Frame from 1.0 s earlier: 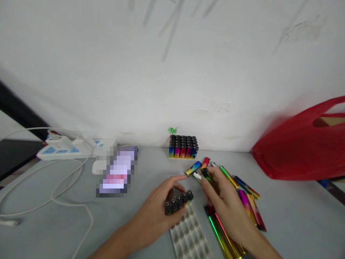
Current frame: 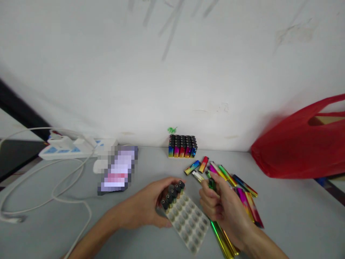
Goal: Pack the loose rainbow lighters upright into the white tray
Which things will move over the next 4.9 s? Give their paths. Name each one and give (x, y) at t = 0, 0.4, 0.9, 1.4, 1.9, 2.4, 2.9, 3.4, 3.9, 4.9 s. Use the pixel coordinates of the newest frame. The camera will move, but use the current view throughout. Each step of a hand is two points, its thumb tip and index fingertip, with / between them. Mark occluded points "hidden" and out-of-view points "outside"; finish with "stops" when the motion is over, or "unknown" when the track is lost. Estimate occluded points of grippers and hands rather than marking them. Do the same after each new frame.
white plastic lighter tray: (185, 219) (185, 217) (185, 218) (186, 219) (185, 214) (186, 208) (186, 205) (186, 205) (186, 204) (185, 207)
green-gold lighter: (212, 185) (203, 186) (183, 192) (180, 194) (180, 185) stops
silver-gold lighter: (198, 177) (198, 177) (198, 177) (198, 177) (200, 181) (204, 176) (205, 184) (210, 189) (209, 188) (184, 193)
left hand: (177, 231)/(187, 186) (180, 239)/(185, 196) (179, 238)/(181, 200) (181, 241)/(182, 201) (174, 239)/(178, 200) (177, 233)/(176, 205) (179, 230)/(179, 198) (181, 229)/(180, 198) (181, 229)/(180, 198) (178, 230)/(181, 198)
right hand: (208, 173)/(214, 198) (206, 172)/(197, 191) (188, 194)/(180, 196) (188, 199)/(181, 185) (201, 181)/(201, 180) (202, 178)/(204, 182) (203, 172)/(209, 201) (206, 179)/(216, 206) (204, 178)/(215, 203) (188, 198)/(183, 193)

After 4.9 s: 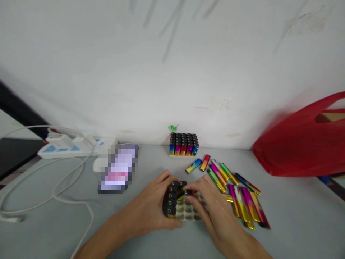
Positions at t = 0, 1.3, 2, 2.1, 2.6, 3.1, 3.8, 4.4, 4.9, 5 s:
green-gold lighter: (216, 180) (208, 178) (208, 191) (211, 191) (210, 190) (205, 188) (185, 198) (182, 197) stops
left hand: (180, 229)/(182, 197) (181, 229)/(182, 195) (179, 227)/(184, 190) stops
right hand: (190, 197)/(184, 193) (210, 178)/(210, 177) (206, 176)/(209, 209) (206, 174)/(215, 206) (205, 175)/(213, 205) (205, 173)/(198, 196) (185, 204)/(181, 199) (190, 203)/(186, 190) (195, 186)/(187, 173) (197, 184)/(189, 180)

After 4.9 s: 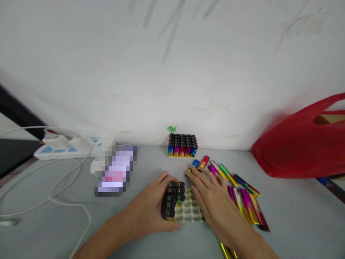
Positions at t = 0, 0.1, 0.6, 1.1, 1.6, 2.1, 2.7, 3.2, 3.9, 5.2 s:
blue-gold lighter: (194, 166) (196, 168) (197, 174) (198, 175) (207, 183) (208, 196) (207, 193) (184, 212) (185, 208) (183, 203)
red-gold lighter: (228, 201) (228, 201) (228, 201) (228, 201) (228, 201) (228, 201) (228, 201) (228, 201) (228, 201) (213, 197)
left hand: (179, 230)/(182, 192) (179, 230)/(182, 193) (179, 229)/(182, 192) (179, 229)/(182, 193) (179, 229)/(182, 193) (181, 229)/(182, 193) (179, 229)/(182, 193) (182, 226)/(180, 200) (182, 227)/(182, 197) (180, 228)/(182, 194)
right hand: (194, 188)/(186, 174) (196, 186)/(188, 182) (202, 180)/(204, 188) (201, 180)/(196, 179) (203, 180)/(200, 186) (202, 184)/(209, 209) (204, 177)/(203, 205) (182, 213)/(173, 208) (188, 214)/(180, 205) (217, 194)/(215, 190)

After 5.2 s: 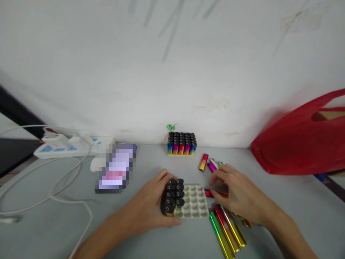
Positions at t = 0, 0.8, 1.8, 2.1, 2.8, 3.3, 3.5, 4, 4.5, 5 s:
white plastic lighter tray: (187, 201) (188, 200) (188, 197) (188, 198) (189, 191) (188, 192) (188, 192) (188, 197) stops
red-gold lighter: (212, 194) (211, 178) (215, 186) (209, 185) (178, 220) (185, 208) (185, 208) (182, 207) stops
red-gold lighter: (204, 162) (204, 162) (204, 162) (204, 162) (204, 162) (204, 162) (204, 162) (205, 159) (204, 174) (204, 175)
left hand: (179, 224)/(181, 191) (182, 223)/(182, 192) (182, 219)/(182, 187) (182, 219)/(182, 187) (183, 214)/(183, 190) (185, 214)/(183, 189) (185, 216)/(183, 188) (182, 219)/(182, 187) (181, 218)/(181, 188) (180, 219)/(182, 184)
right hand: (216, 191)/(214, 187) (209, 171)/(203, 175) (211, 173)/(221, 202) (208, 172)/(204, 194) (176, 228)/(170, 220) (185, 213)/(182, 208) (185, 214)/(179, 207) (198, 182)/(196, 166) (206, 176)/(200, 174) (210, 180)/(198, 173)

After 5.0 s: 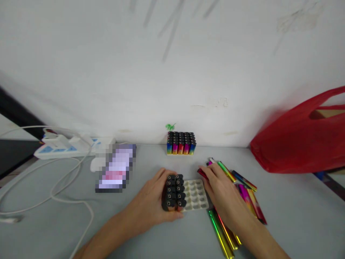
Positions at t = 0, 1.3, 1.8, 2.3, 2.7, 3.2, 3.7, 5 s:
red-gold lighter: (203, 173) (216, 180) (215, 179) (197, 184) (193, 182) (189, 182) stops
magenta-gold lighter: (212, 167) (212, 167) (212, 167) (212, 167) (212, 167) (212, 167) (212, 168) (219, 182)
right hand: (209, 179)/(197, 172) (210, 169)/(220, 194) (213, 165)/(214, 193) (189, 187)/(184, 179) (191, 186)/(183, 177) (190, 188)/(182, 177) (217, 171)/(215, 169) (211, 171)/(222, 196)

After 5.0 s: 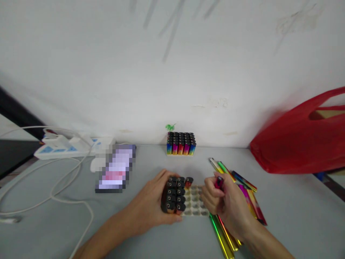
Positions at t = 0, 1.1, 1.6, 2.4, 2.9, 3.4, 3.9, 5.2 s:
magenta-gold lighter: (219, 183) (193, 186) (189, 188) stops
silver-gold lighter: (216, 165) (216, 165) (216, 165) (204, 172) (210, 179) (219, 178) (217, 180) (193, 191)
right hand: (211, 171)/(222, 196) (193, 189)/(193, 189) (199, 183)/(197, 176) (201, 176)/(203, 180) (209, 166)/(212, 193) (212, 171)/(222, 193) (211, 168)/(218, 193) (192, 198)/(190, 191)

